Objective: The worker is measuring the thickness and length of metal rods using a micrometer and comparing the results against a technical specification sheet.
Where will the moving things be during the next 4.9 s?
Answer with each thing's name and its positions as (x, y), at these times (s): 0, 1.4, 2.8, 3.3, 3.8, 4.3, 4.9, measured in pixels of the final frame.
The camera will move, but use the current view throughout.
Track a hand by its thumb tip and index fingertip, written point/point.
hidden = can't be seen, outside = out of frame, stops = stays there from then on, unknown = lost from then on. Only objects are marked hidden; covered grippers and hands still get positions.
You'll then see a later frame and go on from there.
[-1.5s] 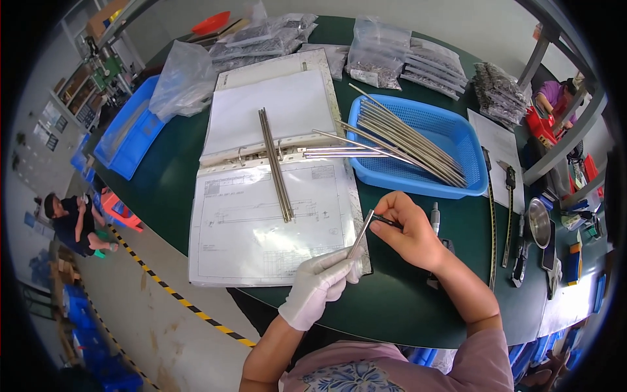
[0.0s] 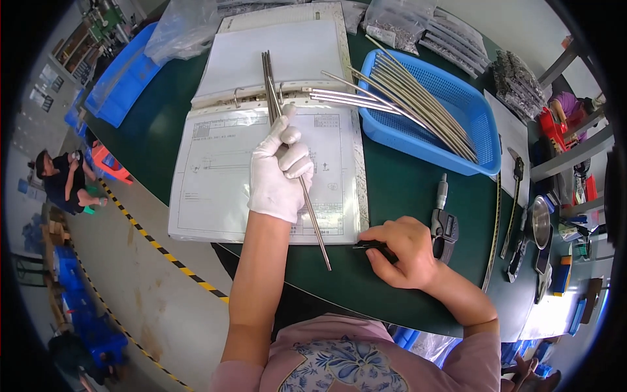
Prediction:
single steel rod: (299, 176) (304, 175) (320, 174) (320, 173) (324, 179) stops
small black pin gauge: (377, 248) (362, 269) (366, 261) (365, 264) (363, 267) (360, 271) (352, 276)
left hand: (281, 116)/(290, 106) (282, 125)/(292, 115) (304, 128)/(329, 118) (307, 128)/(332, 119) (312, 136)/(337, 128) (320, 138)/(347, 134) (319, 144)/(348, 140)
right hand: (373, 249)/(368, 238) (355, 272)/(363, 265) (360, 265)/(367, 258) (358, 267)/(365, 260) (351, 274)/(354, 265) (353, 275)/(354, 263) (345, 280)/(350, 271)

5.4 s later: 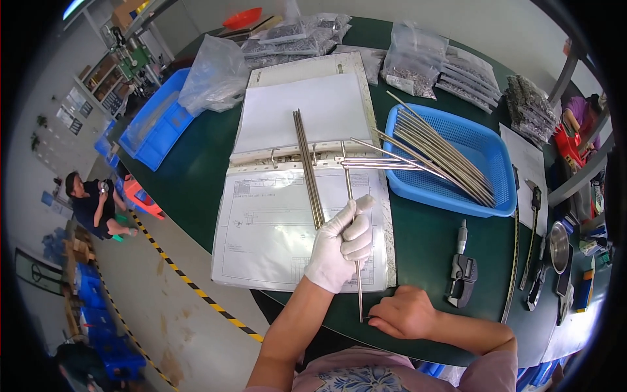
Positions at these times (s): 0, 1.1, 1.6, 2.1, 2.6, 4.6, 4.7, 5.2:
single steel rod: (355, 238) (319, 168) hidden hidden hidden hidden hidden hidden
pair of steel rods: (392, 164) (392, 164) (374, 159) (368, 161) (411, 210) (394, 272) (394, 272) (389, 276)
small black pin gauge: (371, 318) hidden hidden hidden hidden (416, 225) (415, 226) (417, 231)
left hand: (348, 202)/(373, 197) (338, 170)/(332, 165) (321, 139)/(338, 143) (237, 125)/(280, 147) (316, 166)/(323, 207) (382, 246)/(376, 275) (382, 247)/(377, 276) (382, 249)/(399, 280)
right hand: (372, 322)/(377, 313) (364, 316)/(379, 311) (358, 319)/(369, 311) (357, 318)/(369, 312) (366, 321)/(375, 313) (420, 233)/(428, 229) (419, 233)/(428, 229) (421, 240)/(431, 239)

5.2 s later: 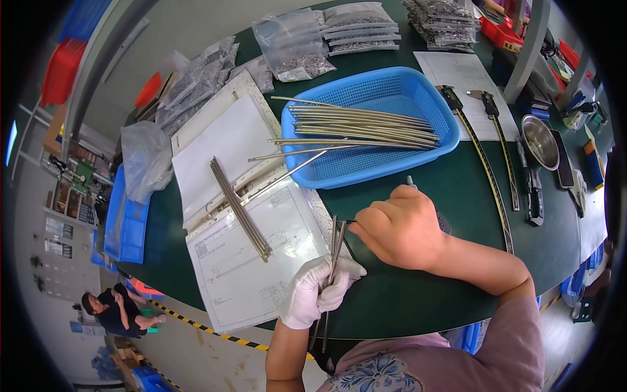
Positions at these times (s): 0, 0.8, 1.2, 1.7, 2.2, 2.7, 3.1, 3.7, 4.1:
small black pin gauge: (350, 222) (356, 222) (369, 219) (376, 217) (364, 218) (351, 220) (346, 221) stops
left hand: (326, 255)/(360, 274) (330, 258)/(354, 280) (331, 253)/(355, 278) (339, 255)/(357, 279) (339, 255)/(350, 281) (330, 258)/(337, 284) (326, 256)/(334, 286) (321, 258)/(330, 287) (321, 258)/(329, 287)
right hand: (361, 228)/(369, 224) (362, 229)/(370, 219) (368, 221)/(374, 215) (375, 214)/(378, 218) (366, 226)/(368, 211) (358, 220)/(359, 219) (354, 224)/(355, 218) stops

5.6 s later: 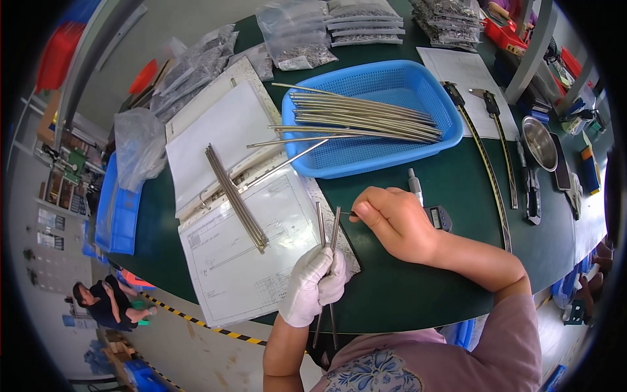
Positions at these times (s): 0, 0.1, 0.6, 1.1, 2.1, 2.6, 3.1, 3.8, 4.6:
pair of steel rods: (326, 277) (323, 277) (324, 274) (327, 276) (327, 277) (330, 281) (342, 275) (344, 264) (345, 262)
small black pin gauge: (354, 214) (364, 215) (360, 212) (369, 210) (377, 211) (376, 207) hidden hidden hidden
left hand: (322, 247)/(333, 273) (320, 247)/(332, 272) (324, 244)/(334, 272) (330, 243)/(337, 269) (332, 243)/(339, 268) (337, 239)/(344, 264) (349, 228)/(354, 250) (345, 218)/(350, 243) (349, 219)/(351, 244)
right hand: (355, 216)/(362, 210) (358, 213)/(364, 208) (367, 217)/(371, 211) (374, 213)/(380, 213) (370, 215)/(380, 215) (367, 206)/(371, 207) (379, 189)/(382, 178) (381, 159)/(386, 164) (375, 167)/(381, 165)

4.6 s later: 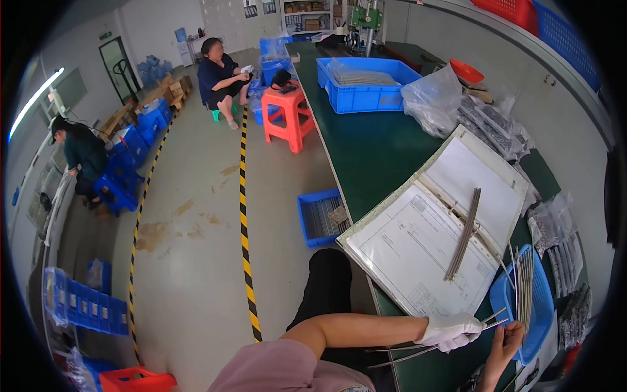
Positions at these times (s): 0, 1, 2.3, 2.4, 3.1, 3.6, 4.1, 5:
pair of steel rods: (448, 339) (470, 303) (458, 279) (460, 285) (467, 290) (467, 293) (468, 293) (471, 296)
left hand: (483, 328)/(468, 337) (479, 289)/(465, 311) (457, 273)/(450, 301) (458, 274)/(453, 303) (466, 286)/(460, 308) (469, 290)/(472, 301) (468, 288)/(476, 300) (472, 293)/(479, 305)
right hand: (505, 325)/(505, 328) (438, 352)/(429, 351) (440, 357)/(447, 353) (439, 359)/(447, 356) (434, 366)/(438, 366) (427, 361)/(439, 367) (428, 360)/(438, 360) (431, 367)/(438, 367)

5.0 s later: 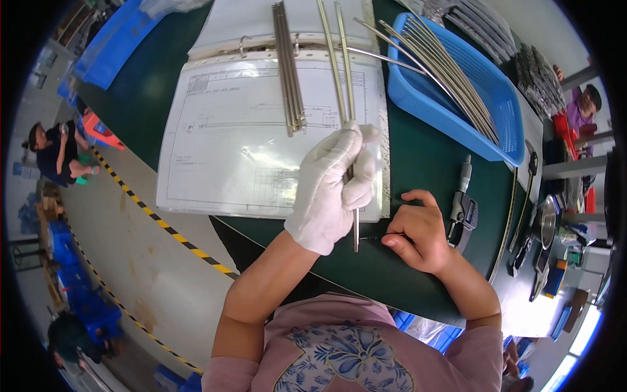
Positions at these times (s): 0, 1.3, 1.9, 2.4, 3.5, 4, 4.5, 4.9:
pair of steel rods: (350, 132) (370, 132) (364, 133) (351, 135) (326, 138) (331, 136) (323, 135) (323, 136)
small black pin gauge: (378, 238) (403, 230) (393, 233) (390, 239) (345, 244) (359, 242) (352, 247) (347, 249)
left hand: (345, 128)/(374, 135) (373, 119)/(395, 132) (365, 129)/(390, 138) (347, 129)/(381, 140) (309, 124)/(355, 133) (309, 123)/(358, 133) (300, 122)/(347, 127) (300, 125)/(345, 134)
right hand: (380, 246)/(393, 237) (396, 231)/(406, 230) (396, 232)/(400, 230) (380, 245)/(387, 233) (361, 248)/(372, 241) (362, 245)/(369, 239) (359, 251)/(369, 245) (355, 255)/(374, 249)

